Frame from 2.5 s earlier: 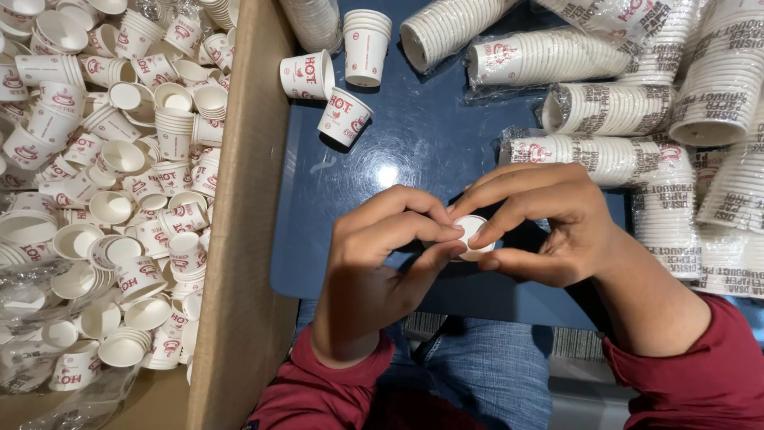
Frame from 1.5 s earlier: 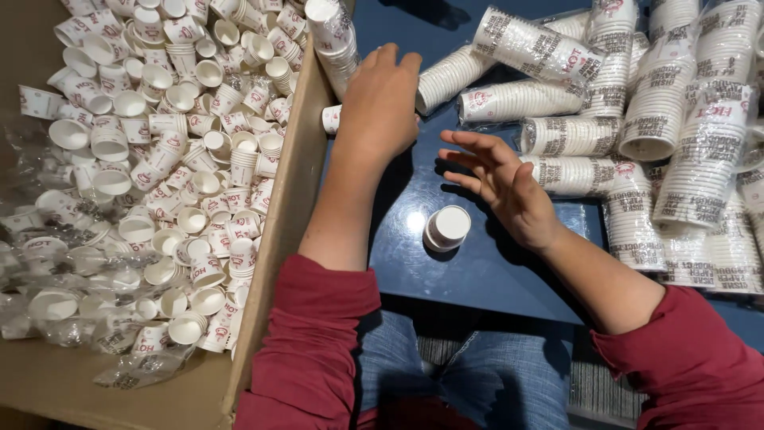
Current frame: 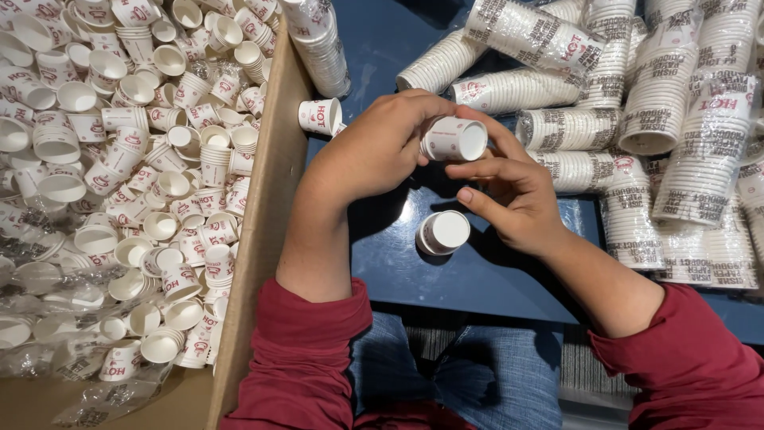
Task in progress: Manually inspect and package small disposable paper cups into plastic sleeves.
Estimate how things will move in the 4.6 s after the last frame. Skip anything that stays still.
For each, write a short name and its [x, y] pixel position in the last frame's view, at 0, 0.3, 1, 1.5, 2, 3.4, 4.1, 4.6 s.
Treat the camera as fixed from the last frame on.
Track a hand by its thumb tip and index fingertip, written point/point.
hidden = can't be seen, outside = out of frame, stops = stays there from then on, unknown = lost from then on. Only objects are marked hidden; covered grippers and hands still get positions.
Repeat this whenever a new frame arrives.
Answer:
short stack of paper cups: [439, 139] [436, 140] [431, 159] [419, 160] [399, 166] stops
white paper cup with red print: [458, 139] [461, 135] [506, 140] [497, 158] [485, 179] [475, 179] [464, 225] [458, 234]
left hand: [432, 127]/[459, 109] [453, 165]/[461, 110] [408, 175]/[428, 142] [399, 162]/[423, 130] [461, 212]/[464, 175] [465, 257]/[468, 219] [454, 247]/[462, 217] [448, 246]/[450, 228]
right hand: [462, 196]/[452, 177] [466, 195]/[454, 150] [507, 175]/[517, 152] [502, 187]/[518, 116] [488, 216]/[507, 152] [503, 212]/[506, 152] [488, 248]/[482, 197] [478, 256]/[473, 225]

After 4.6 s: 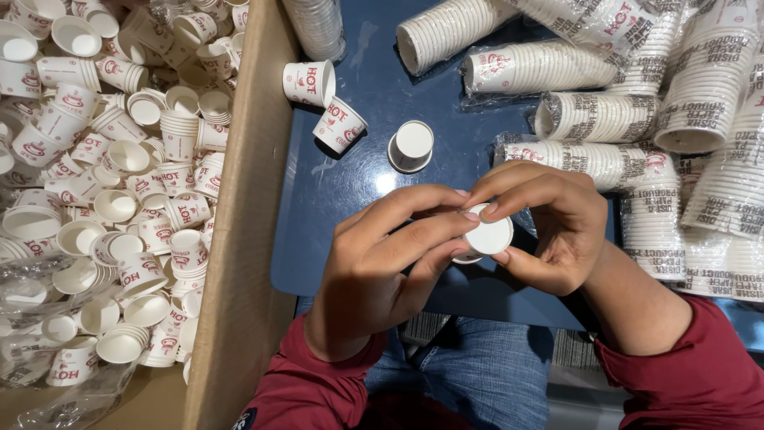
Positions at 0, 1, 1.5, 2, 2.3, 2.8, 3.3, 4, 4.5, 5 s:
short stack of paper cups: [412, 145] [412, 145] [422, 152] [402, 174] [396, 172] [375, 147] [375, 140] stops
white paper cup with red print: [486, 229] [461, 241] [461, 241] [461, 241] [461, 241] [461, 241] [461, 241] [461, 241] [461, 241] hidden
white paper cup with red print: hidden hidden [434, 140] [430, 149] [439, 138] [514, 138] [503, 201] [501, 212] [489, 210] [485, 224]
left hand: [465, 239]/[470, 218] [405, 195]/[419, 172] [405, 206]/[411, 139] [423, 192]/[397, 141] [396, 192]/[376, 143] [411, 188]/[395, 181] [461, 240]/[469, 217] [479, 268]/[473, 238] [486, 263]/[468, 209] [469, 251]/[469, 203]
right hand: [492, 247]/[492, 212] [609, 206]/[516, 147] [558, 185]/[426, 179] [586, 199]/[439, 155] [575, 206]/[448, 147] [564, 215]/[536, 145] [510, 240]/[553, 182] [517, 233]/[523, 168] [520, 215]/[510, 153] [510, 231]/[501, 194]

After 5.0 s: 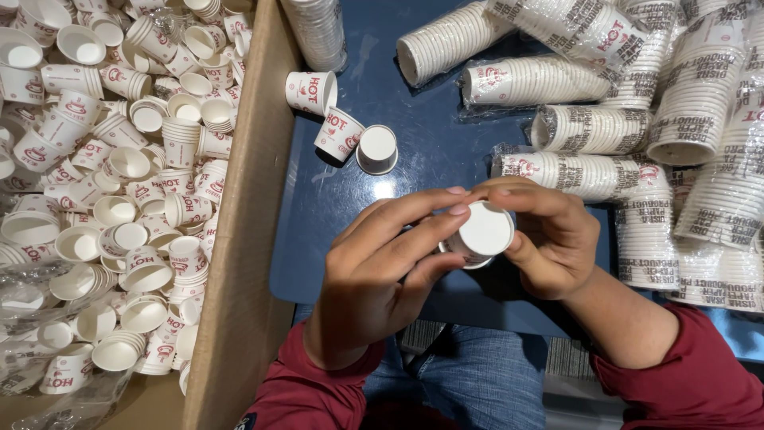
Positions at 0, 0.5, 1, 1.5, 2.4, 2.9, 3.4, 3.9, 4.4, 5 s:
short stack of paper cups: [377, 148] [377, 148] [377, 148] [377, 148] [415, 192] [407, 198] [398, 193] [398, 195] [374, 193] [379, 164]
white paper cup with red print: [482, 229] [481, 244] [473, 242] [464, 244] stops
white paper cup with red print: hidden hidden hidden hidden [418, 188] [420, 179] [419, 182] [427, 166] [461, 141] [482, 144]
left hand: [466, 254]/[466, 208] [473, 273]/[475, 233] [464, 261]/[459, 237] [457, 248]/[457, 237] [403, 222]/[409, 156] [410, 215]/[403, 156] [409, 218]/[394, 159] [407, 215]/[384, 153] [400, 199]/[366, 152] [412, 191]/[389, 184]
right hand: [506, 237]/[498, 201] [497, 246]/[484, 228] [492, 246]/[485, 232] [478, 254]/[478, 240] [538, 215]/[408, 222] [557, 222]/[412, 201] [533, 218]/[409, 211] [564, 219]/[418, 195] [562, 220]/[456, 158] [569, 236]/[477, 168]

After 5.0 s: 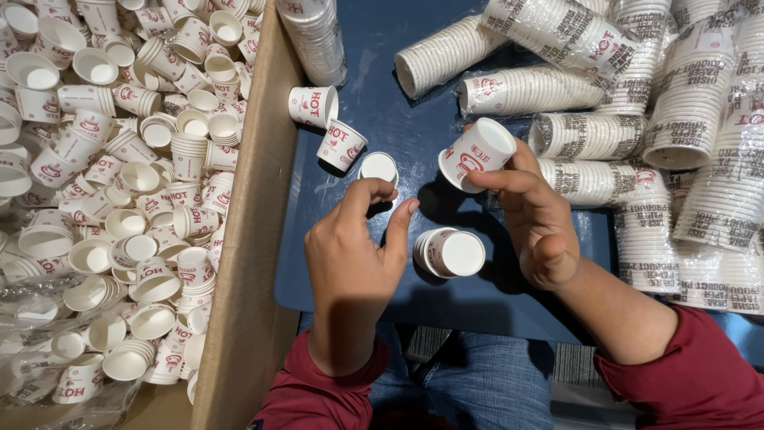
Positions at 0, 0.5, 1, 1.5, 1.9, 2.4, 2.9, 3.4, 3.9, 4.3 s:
short stack of paper cups: [377, 174] [378, 173] [378, 173] [378, 173] [378, 173] [378, 173] [378, 173] [390, 170] [411, 203] [399, 197]
white paper cup with red print: [477, 154] [503, 205] [497, 226] [487, 249] [475, 252] [462, 252] stops
left hand: [410, 200]/[387, 193] [461, 266]/[468, 235] [461, 266]/[468, 246] [468, 269]/[475, 252] [475, 277]/[463, 255] [466, 263]/[448, 255] [394, 207]/[402, 189] [408, 210]/[413, 181] [401, 216]/[416, 179] [408, 216]/[403, 166]
right hand: [562, 243]/[473, 177] [531, 288]/[505, 236] [513, 254]/[543, 202] [496, 265]/[504, 228] [482, 264]/[484, 238] [470, 270]/[475, 249] [537, 236]/[466, 176] [513, 223]/[422, 194] [505, 225]/[421, 209] [506, 224]/[421, 208]

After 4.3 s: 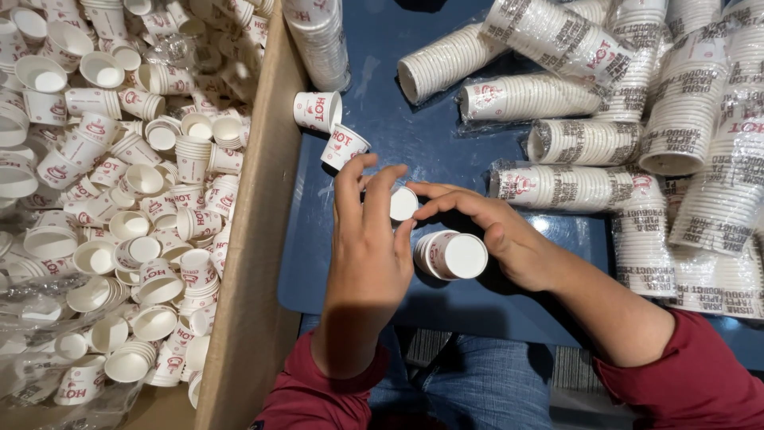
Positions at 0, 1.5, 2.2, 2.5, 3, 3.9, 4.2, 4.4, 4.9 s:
short stack of paper cups: [401, 203] [473, 233] [482, 235] [477, 237] [482, 250] [457, 247] [450, 262] stops
left hand: [409, 222]/[405, 174] [463, 260]/[447, 232] [456, 252]/[462, 225] [455, 253]/[460, 229] [465, 273]/[468, 246] [440, 258]/[443, 245] [391, 223]/[410, 199] [332, 199]/[338, 166] [366, 149]/[339, 91]
right hand: [503, 230]/[421, 215] [481, 273]/[516, 216] [483, 269]/[517, 210] [475, 275]/[509, 215] [488, 280]/[512, 224] [456, 276]/[469, 230] [537, 259]/[485, 181] [526, 221]/[448, 156] [527, 211]/[429, 164]

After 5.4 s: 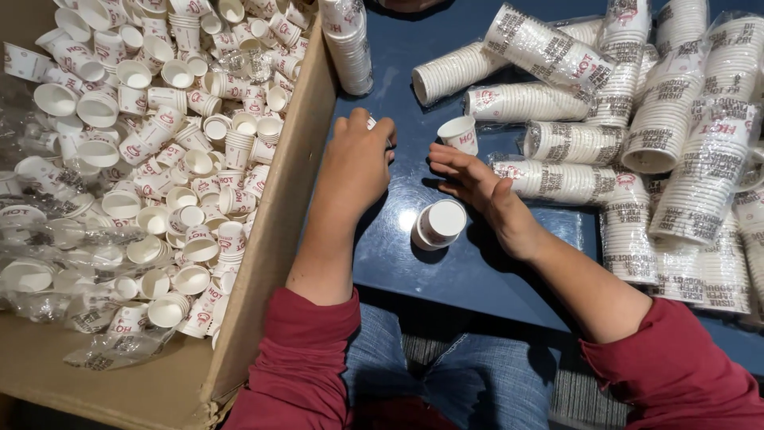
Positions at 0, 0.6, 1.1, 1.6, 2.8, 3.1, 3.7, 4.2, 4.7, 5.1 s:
white paper cup with red HOT print: [458, 135] [472, 143] [446, 164] [479, 159] [476, 207] [486, 206] [479, 223] [458, 228] [452, 233] [449, 228]
white paper cup with red HOT print: [371, 124] [406, 136] [402, 150] hidden [388, 158] stops
left hand: [390, 152]/[388, 141] [419, 152]/[398, 111] [414, 169]/[400, 138] [436, 148]/[435, 124] [471, 238]/[456, 197] [468, 223]/[460, 204] [464, 236]/[466, 207] [451, 220]/[445, 213] [441, 221]/[441, 214] [427, 205]/[428, 201]
right hand: [512, 178]/[435, 152] [454, 191]/[460, 174] [466, 180]/[461, 161] [497, 173]/[504, 142] [489, 239]/[506, 184] [506, 221]/[514, 193] [489, 252]/[509, 197] [463, 254]/[483, 211] [452, 256]/[468, 219] [466, 255]/[467, 200]

